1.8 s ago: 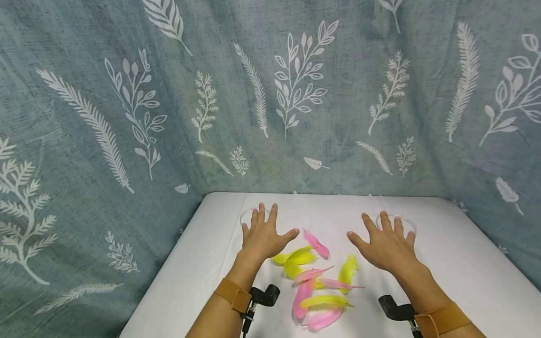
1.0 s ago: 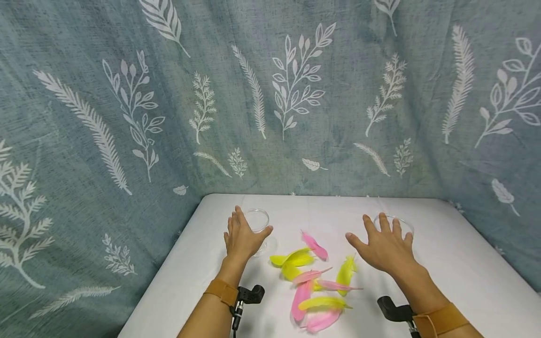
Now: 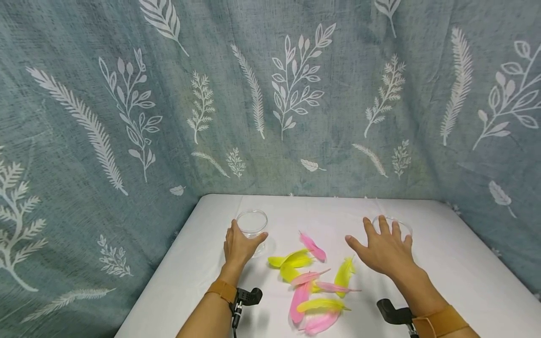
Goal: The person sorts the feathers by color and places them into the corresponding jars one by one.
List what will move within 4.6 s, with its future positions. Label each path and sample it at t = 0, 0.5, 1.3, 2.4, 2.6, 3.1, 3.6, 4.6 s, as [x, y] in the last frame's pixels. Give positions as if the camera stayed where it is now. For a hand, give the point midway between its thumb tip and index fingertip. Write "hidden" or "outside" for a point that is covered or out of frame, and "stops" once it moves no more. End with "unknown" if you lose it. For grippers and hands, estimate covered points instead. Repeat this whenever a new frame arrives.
small clear glass jar: [254, 232] [253, 232] [254, 236] [250, 265] stops
left hand: [257, 223] [258, 224] [259, 230] [255, 258] stops

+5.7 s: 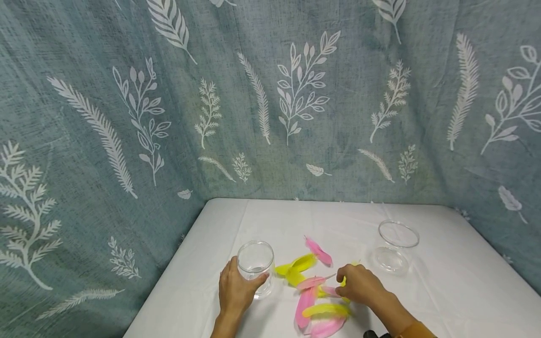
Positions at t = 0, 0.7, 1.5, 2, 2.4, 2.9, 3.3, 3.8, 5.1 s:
yellow feather: [298, 280] [302, 279] [308, 276] [308, 276] [309, 276] [300, 287] [303, 290] [305, 278] [316, 260]
right hand: [341, 284] [337, 298] [339, 295] [334, 288] [332, 298] [333, 289] [331, 276] [333, 265] [339, 248]

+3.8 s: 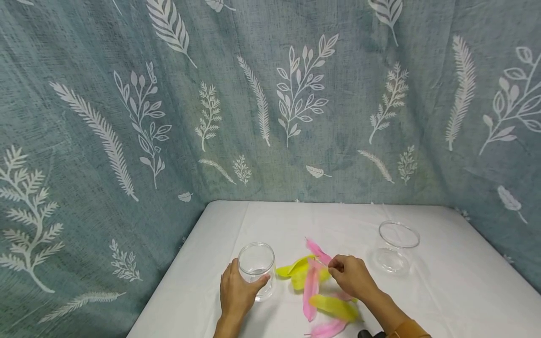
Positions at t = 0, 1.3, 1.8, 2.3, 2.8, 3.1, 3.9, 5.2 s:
yellow feather: [306, 279] [316, 261] [323, 242] [322, 234] [311, 226] [300, 225] [269, 239] [258, 265]
right hand: [333, 266] [339, 249] [348, 234] [348, 225] [336, 217] [325, 215] [292, 225] [274, 249]

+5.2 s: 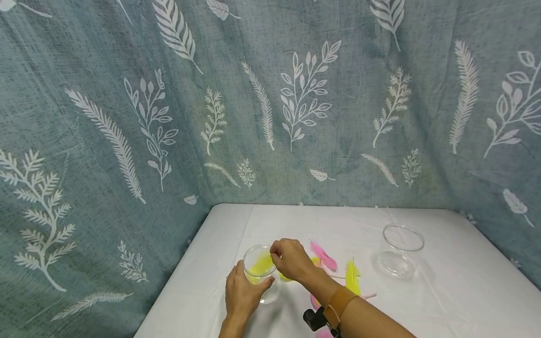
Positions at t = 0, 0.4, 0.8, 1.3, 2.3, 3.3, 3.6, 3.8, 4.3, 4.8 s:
yellow feather: [262, 267] [263, 269] [269, 290] stops
right hand: [278, 251] [277, 256] [277, 256] [277, 253] [301, 240] [325, 231] [333, 229] [338, 230] [346, 236] [352, 242]

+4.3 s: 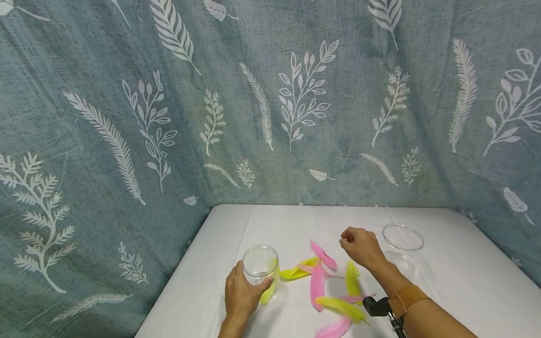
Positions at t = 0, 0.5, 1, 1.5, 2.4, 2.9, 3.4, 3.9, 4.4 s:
yellow feather: [353, 280] [353, 280] [353, 280] [353, 280] [353, 280] [352, 280] [352, 280] [354, 271] [354, 260]
right hand: [345, 236] [351, 242] [358, 249] [362, 258] [359, 264] [358, 270] [361, 272] [363, 264] [365, 251]

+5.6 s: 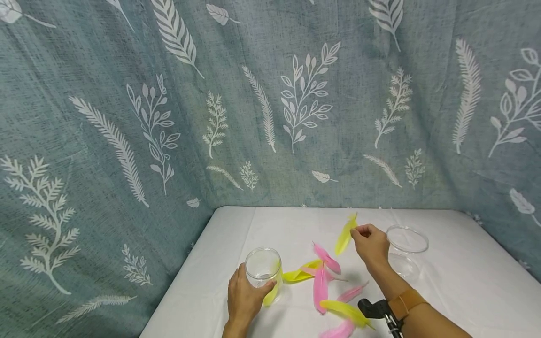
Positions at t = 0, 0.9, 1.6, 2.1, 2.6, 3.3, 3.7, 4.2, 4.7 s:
yellow feather: [346, 235] [328, 225] [306, 226] [297, 230] [289, 234] [273, 251] [270, 258] [268, 264] [266, 271]
right hand: [357, 228] [340, 219] [320, 220] [310, 223] [302, 227] [286, 243] [282, 250] [278, 256] [276, 257]

